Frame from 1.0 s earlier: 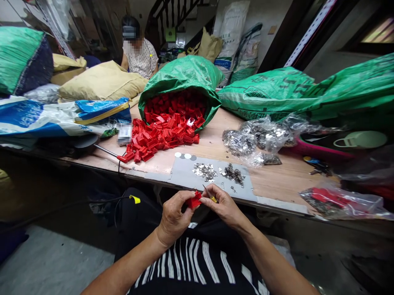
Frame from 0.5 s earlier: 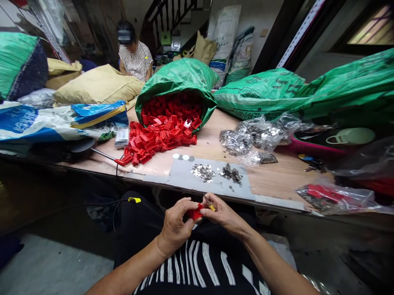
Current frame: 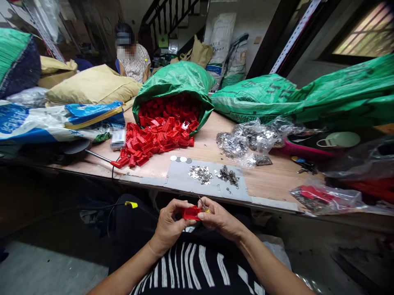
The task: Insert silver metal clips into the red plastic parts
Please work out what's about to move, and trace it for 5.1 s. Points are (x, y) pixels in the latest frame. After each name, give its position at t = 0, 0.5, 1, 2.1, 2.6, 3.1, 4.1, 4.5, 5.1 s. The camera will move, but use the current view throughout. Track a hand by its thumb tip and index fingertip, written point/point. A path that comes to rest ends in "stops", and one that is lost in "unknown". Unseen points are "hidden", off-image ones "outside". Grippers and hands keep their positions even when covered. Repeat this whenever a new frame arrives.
red plastic part: (192, 213) (185, 203) (183, 196) (185, 195) (186, 196) (187, 198) (187, 192) (184, 188) (184, 186)
small yellow-handled metal tool: (205, 208) (207, 195) (209, 183) (201, 192) (202, 192) (202, 193) (204, 193) (195, 192) (192, 191)
left hand: (195, 220)/(191, 208) (188, 208)/(182, 195) (188, 200)/(184, 191) (189, 199)/(187, 190) (190, 201)/(188, 190) (189, 203)/(189, 192) (192, 198)/(189, 188) (185, 191)/(191, 181) (186, 191)/(190, 182)
right hand: (199, 214)/(200, 209) (204, 183)/(202, 182) (199, 183)/(199, 182) (193, 192)/(191, 191) (195, 192)/(197, 195) (194, 193)/(198, 198) (196, 193)/(195, 192) (195, 193)/(192, 192) (195, 193)/(191, 193)

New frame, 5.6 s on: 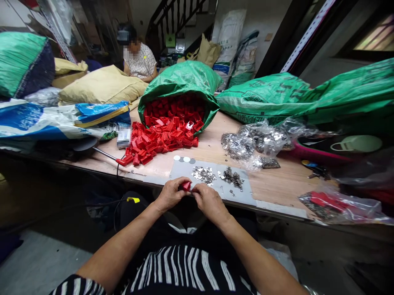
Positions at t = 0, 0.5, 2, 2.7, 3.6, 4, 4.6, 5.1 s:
red plastic part: (186, 186) (185, 189) (188, 194) (186, 208) hidden hidden hidden hidden
red plastic part: hidden hidden hidden hidden hidden (152, 162) (183, 185) (189, 193)
small yellow-handled metal tool: (193, 192) (198, 193) hidden (238, 196) (243, 193) (244, 192) (208, 189) (205, 195)
left hand: (190, 191)/(192, 184) (191, 194)/(191, 185) (184, 187)/(190, 189) (192, 214)/(188, 204) (146, 165)/(143, 156) (148, 166)/(151, 162) (183, 183)/(184, 180) (194, 199)/(193, 187)
right hand: (196, 192)/(192, 193) (201, 196)/(196, 193) (197, 197)/(190, 188) (229, 191)/(226, 189) (233, 188)/(234, 188) (235, 187)/(237, 187) (203, 191)/(202, 191) (201, 195)/(198, 195)

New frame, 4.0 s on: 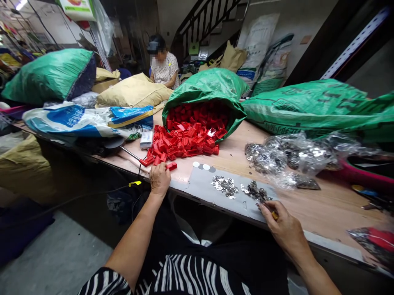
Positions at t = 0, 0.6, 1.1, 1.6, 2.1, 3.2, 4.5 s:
red plastic part: (171, 166) (203, 195) (209, 205) (211, 208) (211, 207) (218, 223) (210, 204)
small yellow-handled metal tool: (273, 213) (231, 204) (227, 209) (224, 210) (237, 206) (234, 220) (239, 201)
left hand: (167, 169)/(170, 166) (203, 193)/(204, 189) (215, 212)/(215, 199) (216, 214)/(216, 203) (217, 214)/(214, 202) (221, 230)/(218, 216) (210, 203)/(208, 192)
right hand: (260, 205)/(263, 206) (225, 205)/(223, 204) (222, 209)/(219, 208) (222, 211)/(217, 209) (227, 206)/(225, 204) (226, 225)/(229, 222) (227, 197)/(227, 201)

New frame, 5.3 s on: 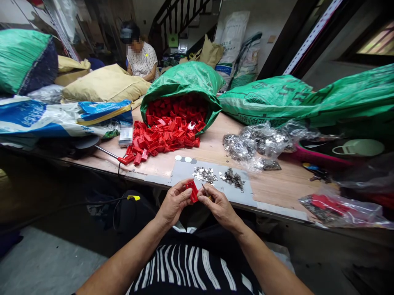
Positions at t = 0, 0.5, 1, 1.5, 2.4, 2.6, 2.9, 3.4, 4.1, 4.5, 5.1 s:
red plastic part: (191, 192) (193, 193) (192, 192) (185, 184) (186, 183) (185, 184) (182, 186) (188, 193) (183, 208) hidden hidden
small yellow-handled metal tool: (207, 194) (208, 197) (207, 195) (202, 191) (193, 189) (193, 189) hidden hidden hidden hidden (231, 184)
silver metal clip: (199, 193) (199, 194) (200, 192) (189, 187) (189, 185) (189, 186) hidden hidden hidden hidden hidden
left hand: (193, 189)/(194, 179) (193, 189)/(194, 180) (194, 191)/(194, 180) (189, 189)/(190, 180) (191, 189)/(192, 181) (191, 190)/(191, 181) (188, 186)/(185, 183) (185, 185)/(187, 188) (190, 207)/(187, 205) (186, 204)/(187, 198) (163, 172)/(162, 164)
right hand: (199, 195)/(200, 200) (201, 196)/(201, 198) (202, 198)/(200, 190) (200, 191)/(195, 188) (195, 189)/(191, 190) (196, 190)/(192, 188) (199, 194)/(193, 186) (195, 196)/(189, 190) (213, 190)/(211, 187) (225, 179)/(225, 177) (226, 180)/(226, 180)

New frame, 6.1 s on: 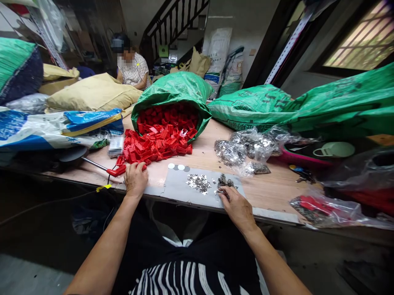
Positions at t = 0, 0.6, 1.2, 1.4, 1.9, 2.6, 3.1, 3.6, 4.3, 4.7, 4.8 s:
red plastic part: (143, 167) (153, 174) (163, 180) (179, 190) (187, 198) (197, 214) (197, 218) (186, 204) (189, 212) stops
small yellow-handled metal tool: (226, 195) (225, 188) (224, 179) (215, 187) (216, 191) (209, 207) (212, 206) (215, 205) (202, 210) (201, 206) (204, 205)
small dark metal clip: hidden hidden (216, 177) (212, 182) (206, 193) (198, 204) (196, 209) (202, 200) (194, 207) hidden hidden
left hand: (146, 170)/(145, 164) (156, 175)/(156, 166) (166, 182)/(165, 181) (181, 193)/(178, 188) (191, 203)/(185, 191) (197, 207)/(198, 207) (197, 211)/(196, 216) (190, 208)/(187, 197) (191, 213)/(194, 208) (189, 212)/(190, 206) (189, 212)/(191, 206)
right hand: (222, 194)/(219, 190) (218, 182)/(216, 182) (216, 179)/(217, 180) (215, 183)/(215, 184) (210, 192)/(210, 192) (202, 207)/(199, 205) (201, 211)/(198, 212) (207, 205)/(205, 203) (199, 208)/(193, 210) (203, 207)/(196, 204) (204, 205)/(200, 204)

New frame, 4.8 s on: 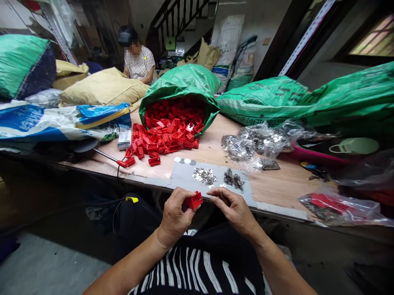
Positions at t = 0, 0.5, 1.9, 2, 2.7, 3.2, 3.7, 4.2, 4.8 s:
red plastic part: (195, 201) (195, 203) (196, 211) (195, 212) (188, 201) (188, 196) (189, 194) (192, 195) (185, 187)
small yellow-handled metal tool: (211, 197) (213, 196) (211, 206) (210, 206) (216, 192) (220, 184) (206, 198) (209, 195) (200, 193)
left hand: (196, 203)/(197, 197) (197, 204)/(199, 198) (202, 220)/(197, 209) (202, 219)/(196, 209) (193, 206)/(187, 195) (190, 198)/(187, 183) (191, 193)/(190, 179) (194, 195)/(193, 183) (190, 192)/(192, 181)
right hand: (210, 197)/(207, 196) (204, 198)/(206, 200) (200, 212)/(204, 209) (199, 209)/(203, 208) (213, 184)/(213, 184) (211, 182)/(211, 182) (199, 198)/(197, 201) (204, 197)/(198, 191) (199, 193)/(195, 192)

